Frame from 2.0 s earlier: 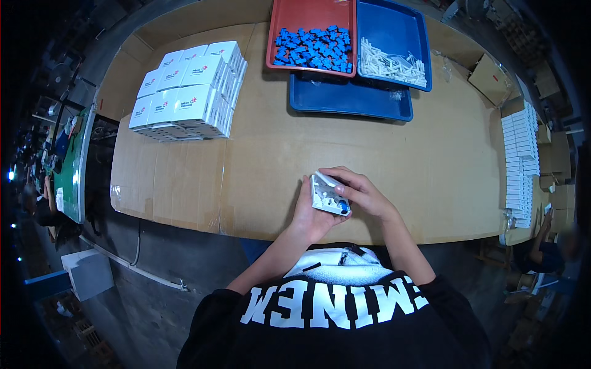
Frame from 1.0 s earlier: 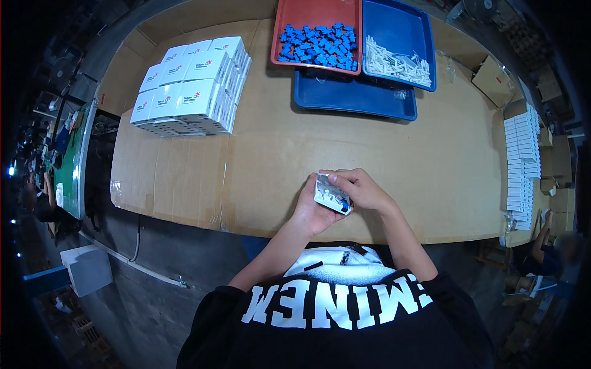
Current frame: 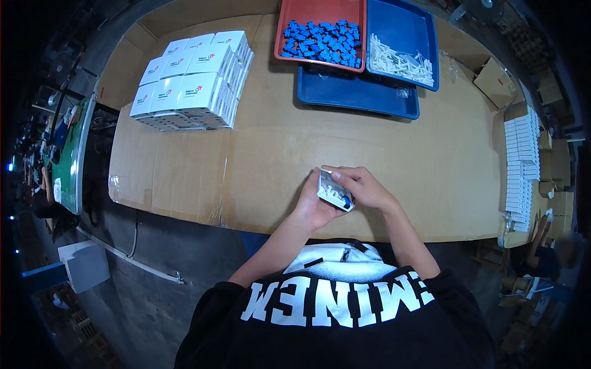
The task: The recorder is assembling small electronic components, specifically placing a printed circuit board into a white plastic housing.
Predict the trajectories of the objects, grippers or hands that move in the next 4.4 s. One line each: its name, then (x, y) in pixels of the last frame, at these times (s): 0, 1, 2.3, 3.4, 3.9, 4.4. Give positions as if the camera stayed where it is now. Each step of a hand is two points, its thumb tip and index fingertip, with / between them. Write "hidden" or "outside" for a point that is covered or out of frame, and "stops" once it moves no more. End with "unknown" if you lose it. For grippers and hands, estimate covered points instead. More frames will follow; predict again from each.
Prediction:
white square housing lid with logo: (333, 175) (355, 176) (342, 181) stops
right hand: (332, 176)/(324, 174) (359, 172)/(342, 164) (343, 185)/(330, 173) stops

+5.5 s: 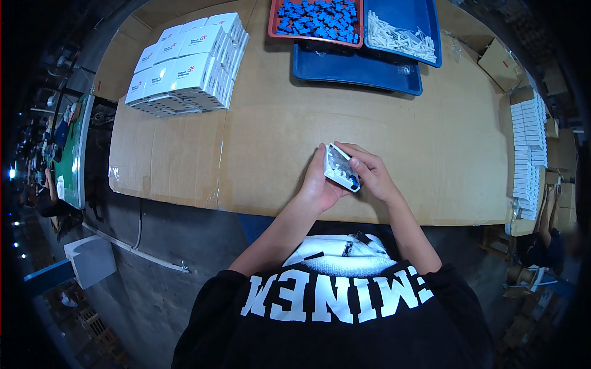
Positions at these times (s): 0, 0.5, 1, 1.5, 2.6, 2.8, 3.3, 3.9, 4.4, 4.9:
white plastic housing base with blue connector: (340, 172) (340, 173) (341, 174) (340, 176) (336, 172) (333, 167) (344, 159) (345, 158) (343, 161) (339, 163)
white square housing lid with logo: (345, 157) (344, 158) (344, 160) (343, 162) (408, 142) (405, 140) (377, 135) (351, 135) (346, 143) (342, 148)
left hand: (321, 145)/(347, 147) (323, 146)/(349, 149) (323, 145)/(349, 150) (324, 146)/(349, 151) (316, 141)/(364, 146) (312, 138)/(361, 144) (324, 136)/(363, 146) (325, 134)/(356, 134) (323, 137)/(354, 139) (323, 140)/(351, 142)
right hand: (349, 160)/(336, 147) (346, 160)/(335, 149) (345, 161)/(334, 150) (343, 161)/(331, 154) (437, 131)/(396, 112) (436, 129)/(396, 110) (383, 132)/(366, 114) (352, 140)/(343, 125) (343, 143)/(335, 137) (340, 148)/(330, 142)

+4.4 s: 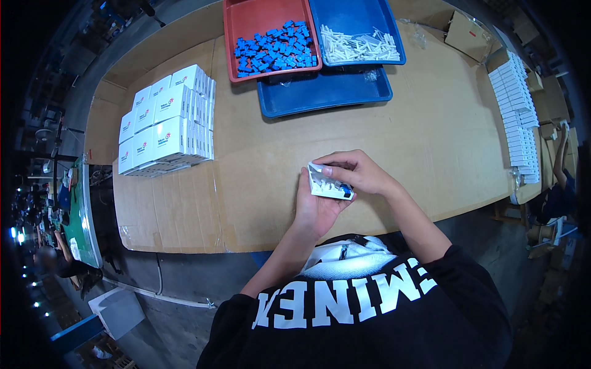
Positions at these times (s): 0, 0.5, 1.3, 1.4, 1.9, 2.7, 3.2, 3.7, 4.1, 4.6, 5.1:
white plastic housing base with blue connector: (329, 186) (327, 188) (327, 188) (327, 188) (326, 186) (327, 188) (327, 188) (325, 194) (324, 200) (327, 207) (328, 212)
white square housing lid with logo: (326, 171) (324, 175) (323, 175) (323, 175) (326, 170) (326, 173) (326, 174) (327, 184) (330, 193) (332, 203) (333, 209)
left hand: (305, 168)/(335, 162) (306, 170)/(333, 165) (306, 170)/(333, 168) (306, 170)/(333, 167) (305, 171)/(331, 166) (305, 170)/(333, 167) (305, 169)/(333, 167) (304, 173)/(332, 168) (295, 178)/(332, 170) (293, 189)/(334, 174) (300, 191)/(339, 181)
right hand: (323, 172)/(315, 166) (323, 176)/(313, 171) (320, 175)/(312, 172) (321, 175)/(313, 173) (324, 173)/(315, 167) (325, 174)/(316, 170) (325, 175)/(314, 170) (326, 193)/(316, 175) (330, 217)/(317, 184) (335, 234)/(318, 196) (336, 241)/(320, 200)

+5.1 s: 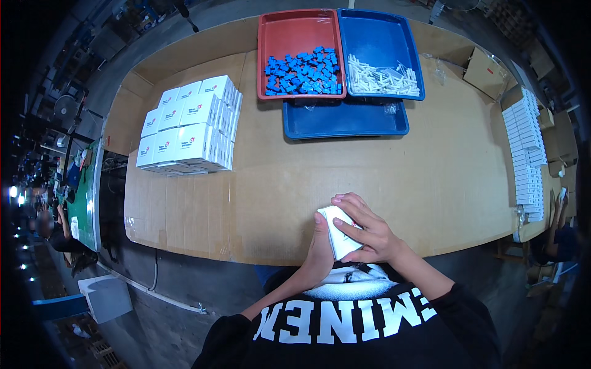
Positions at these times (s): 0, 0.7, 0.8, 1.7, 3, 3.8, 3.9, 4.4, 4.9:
white plastic housing base with blue connector: (336, 235) (339, 218) (339, 218) (339, 224) (341, 226) (335, 231) (335, 233) (338, 236) (342, 221)
white square housing lid with logo: (342, 232) (361, 196) (359, 197) (344, 211) (339, 211) (342, 225) (341, 228) (342, 234) (344, 228)
left hand: (312, 213)/(350, 207) (315, 197)/(350, 195) (318, 198)/(352, 196) (318, 200)/(349, 196) (322, 202)/(350, 202) (320, 206)/(346, 205) (318, 207)/(343, 206) (314, 210)/(347, 209) (343, 229)/(346, 203)
right hand: (340, 263)/(331, 222) (383, 198)/(348, 178) (382, 199)/(347, 178) (343, 220)/(330, 199) (339, 211)/(328, 205) (340, 239)/(330, 209) (338, 244)/(330, 210) (338, 262)/(329, 219) (360, 219)/(351, 205)

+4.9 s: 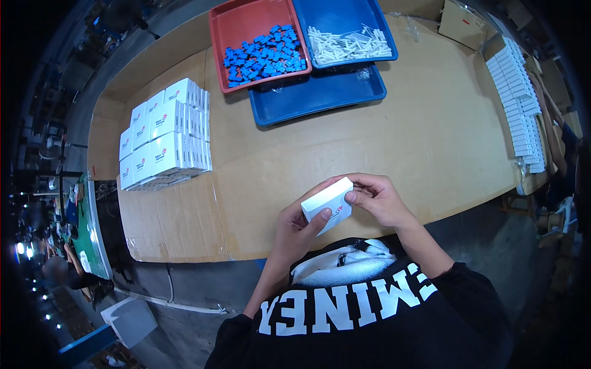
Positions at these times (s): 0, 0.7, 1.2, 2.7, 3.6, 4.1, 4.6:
white plastic housing base with blue connector: (328, 202) (320, 192) (340, 192) (334, 208) (336, 202) (329, 202) (335, 190)
white square housing lid with logo: (331, 209) (321, 192) (339, 201) (335, 217) (336, 195) (328, 207) (336, 199)
left hand: (329, 211)/(329, 182) (319, 197)/(313, 175) (333, 209)/(328, 182) (338, 223)/(338, 198) (329, 213)/(327, 192) (334, 209)/(326, 193) (330, 208)/(323, 190)
right hand: (346, 197)/(336, 183) (333, 201)/(328, 183) (340, 201)/(338, 174) (346, 219)/(340, 197) (341, 213)/(337, 184) (334, 210)/(330, 193) (336, 199)/(338, 172)

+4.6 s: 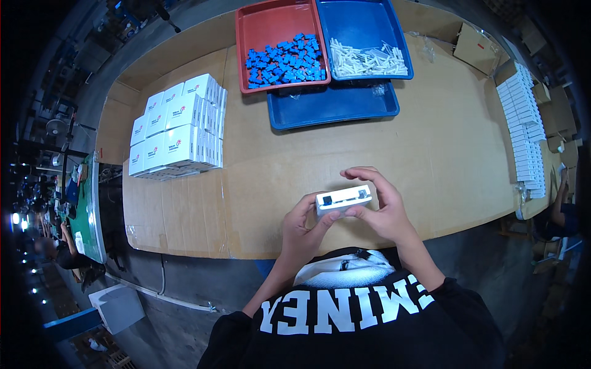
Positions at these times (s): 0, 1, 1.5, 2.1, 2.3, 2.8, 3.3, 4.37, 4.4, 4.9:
white plastic housing base with blue connector: (344, 198) (344, 210) (344, 209) (343, 209) (343, 209) (345, 208) (339, 209) (336, 208) (336, 211) (334, 206)
white square housing lid with logo: (344, 207) (345, 219) (345, 218) (343, 218) (345, 217) (346, 216) (339, 216) (337, 215) (337, 218) (337, 211)
left hand: (337, 215)/(331, 197) (338, 224)/(335, 204) (338, 224)/(337, 203) (339, 223)/(337, 203) (338, 222)/(337, 202) (340, 222)/(337, 203) (339, 221)/(335, 203) (337, 219)/(331, 205) (338, 221)/(333, 207) (329, 216)/(317, 197)
right hand: (344, 207)/(348, 181) (349, 225)/(348, 203) (348, 224)/(347, 202) (349, 222)/(346, 202) (348, 223)/(346, 202) (351, 221)/(348, 200) (347, 220)/(345, 201) (346, 217)/(346, 195) (348, 219)/(347, 198) (347, 216)/(345, 193)

